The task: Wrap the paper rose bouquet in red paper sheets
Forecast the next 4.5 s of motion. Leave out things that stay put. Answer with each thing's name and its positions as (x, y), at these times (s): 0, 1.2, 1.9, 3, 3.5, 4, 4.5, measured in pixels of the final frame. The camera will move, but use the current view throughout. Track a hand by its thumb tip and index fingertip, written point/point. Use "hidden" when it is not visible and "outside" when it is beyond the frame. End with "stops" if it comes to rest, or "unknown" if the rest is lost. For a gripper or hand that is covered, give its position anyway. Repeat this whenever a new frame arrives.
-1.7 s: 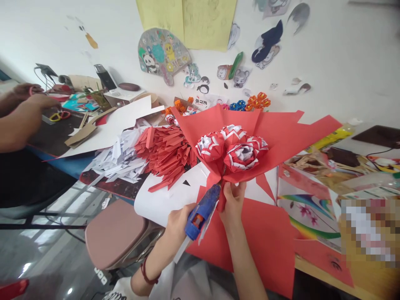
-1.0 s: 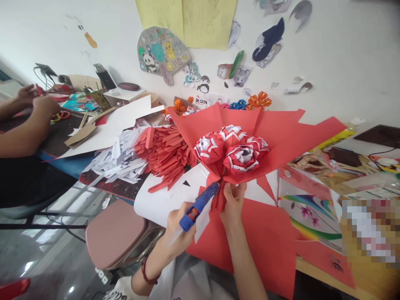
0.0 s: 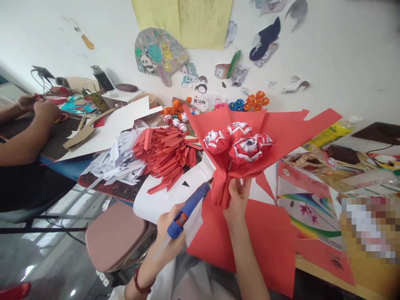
paper rose bouquet in red wrapping: (238, 148) (263, 148) (265, 150) (261, 152) (257, 153) (256, 154) (272, 144)
blue hot glue gun: (189, 210) (191, 199) stops
left hand: (186, 217)/(189, 210) (238, 189)/(239, 175) (240, 208)/(244, 187) (236, 195)/(245, 184) (233, 194)/(240, 189) (233, 194)/(239, 191) (245, 185)/(250, 181)
right hand: (232, 179)/(244, 167) (251, 181)/(259, 170) (249, 185)/(256, 178) (246, 186)/(256, 176) (242, 188)/(254, 175) (243, 188)/(251, 176) (256, 173)/(263, 161)

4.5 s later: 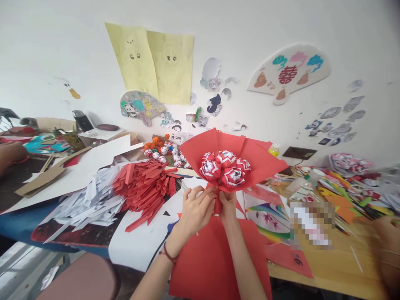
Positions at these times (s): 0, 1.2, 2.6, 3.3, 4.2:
paper rose bouquet in red wrapping: (225, 168) (223, 165) (222, 167) (219, 166) (212, 163)
left hand: (212, 200)/(215, 197) (207, 190)/(213, 186) (207, 191)/(214, 186) (207, 191)/(212, 186) (206, 190)/(209, 183)

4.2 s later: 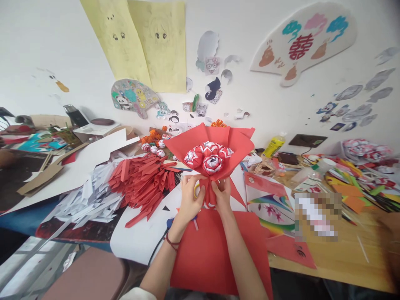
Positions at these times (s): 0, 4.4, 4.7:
left hand: (203, 187)/(207, 180) (251, 202)/(266, 184) (207, 207)/(214, 200)

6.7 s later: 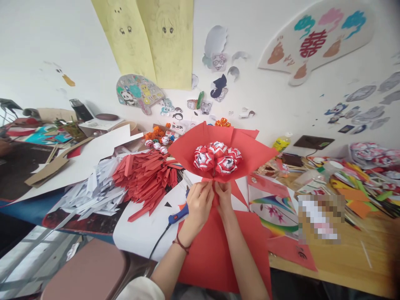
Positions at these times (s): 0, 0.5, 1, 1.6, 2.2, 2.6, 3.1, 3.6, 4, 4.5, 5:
paper rose bouquet in red wrapping: (217, 158) (220, 159) (219, 157) (222, 159) (221, 157) (219, 154) (224, 156) (232, 168) (233, 174) (220, 168) (196, 157)
left hand: (210, 189)/(214, 181) (209, 182)/(210, 182) (213, 184)/(212, 182) (214, 188)/(218, 184) (214, 187)/(217, 183) (212, 185)/(215, 181) (213, 189)/(215, 184) (218, 206)/(222, 199) (220, 216)/(226, 210) (224, 215)/(215, 207) (205, 196)/(197, 186)
right hand: (215, 182)/(219, 175) (217, 182)/(222, 173) (217, 182)/(223, 171) (217, 182)/(222, 176) (218, 181)/(222, 175) (217, 181)/(223, 170) (220, 184)/(224, 171) (226, 198)/(228, 187) (238, 211)/(236, 196) (232, 218)/(231, 206) (210, 206)/(212, 194)

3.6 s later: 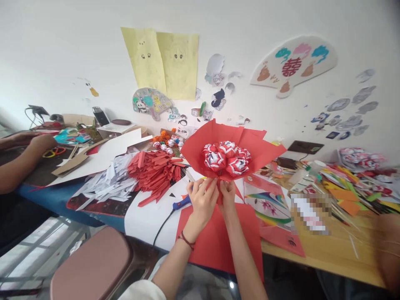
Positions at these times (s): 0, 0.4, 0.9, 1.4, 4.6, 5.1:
paper rose bouquet in red wrapping: (226, 157) (226, 159) (216, 152) (199, 145) (225, 141) (221, 142)
left hand: (215, 186)/(218, 180) (215, 190)/(220, 186) (218, 186)/(211, 180) (204, 174)/(198, 168) (215, 161)/(215, 156) (212, 163)/(213, 158)
right hand: (221, 181)/(223, 174) (230, 188)/(229, 179) (224, 188)/(223, 180) (208, 179)/(209, 170) unknown

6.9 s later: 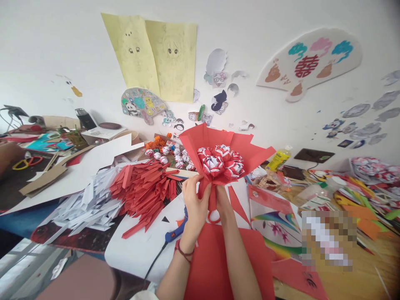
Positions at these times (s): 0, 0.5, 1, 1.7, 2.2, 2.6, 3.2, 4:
paper rose bouquet in red wrapping: (220, 161) (218, 158) (218, 159) (202, 155) (204, 157) (214, 157) (219, 157) (231, 156)
left hand: (208, 185)/(204, 177) (207, 187)/(203, 177) (207, 184)/(201, 176) (202, 181)/(200, 177) (203, 181)/(201, 177) (204, 182)/(205, 180) (208, 185)/(208, 182) (216, 194)/(212, 186)
right hand: (213, 180)/(210, 178) (213, 182)/(210, 180) (215, 181)/(210, 180) (209, 182)/(207, 179) (207, 184)/(204, 181) (210, 184)/(208, 181) (214, 184)/(211, 180) (218, 185)/(214, 188)

